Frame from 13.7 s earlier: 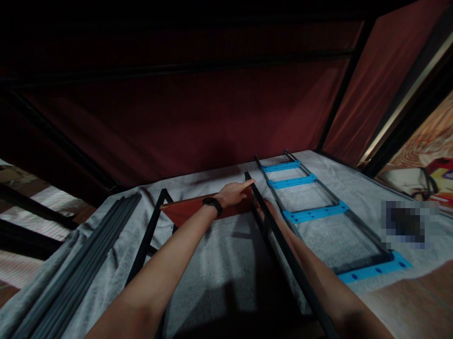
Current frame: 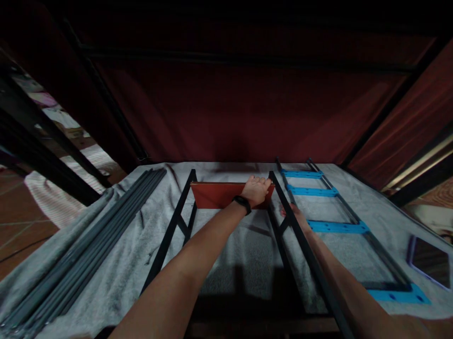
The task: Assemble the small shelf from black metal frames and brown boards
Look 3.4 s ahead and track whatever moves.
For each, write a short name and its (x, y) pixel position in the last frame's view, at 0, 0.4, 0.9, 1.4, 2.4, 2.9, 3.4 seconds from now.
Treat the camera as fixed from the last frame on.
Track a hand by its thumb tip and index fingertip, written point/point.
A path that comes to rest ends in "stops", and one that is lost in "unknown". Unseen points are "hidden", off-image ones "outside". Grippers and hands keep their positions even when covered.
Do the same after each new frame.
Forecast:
black metal side frame: (297, 240) (286, 225) stops
small screw: hidden (150, 253) (150, 253) (150, 253) hidden hidden (303, 194)
left hand: (268, 191)/(269, 184) (261, 191)/(262, 182) (258, 188)/(261, 189) (261, 191)/(263, 187) (259, 190)/(261, 188) (261, 191)/(262, 184) (258, 190)/(258, 183)
right hand: (283, 206)/(281, 207) (296, 197)/(296, 193) (187, 244)/(178, 249) (169, 265)/(155, 260) unknown

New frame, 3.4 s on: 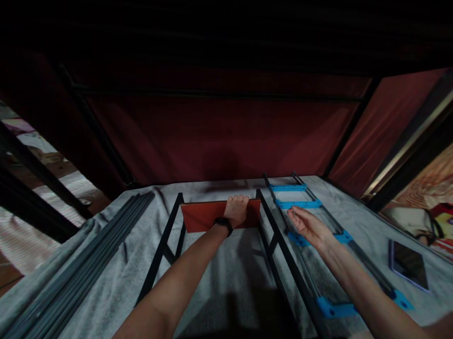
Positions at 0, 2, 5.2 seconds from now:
left hand: (247, 210)/(247, 203) (257, 207)/(261, 201) (257, 207)/(261, 201)
right hand: (291, 212)/(293, 207) (270, 201)/(268, 204) unknown

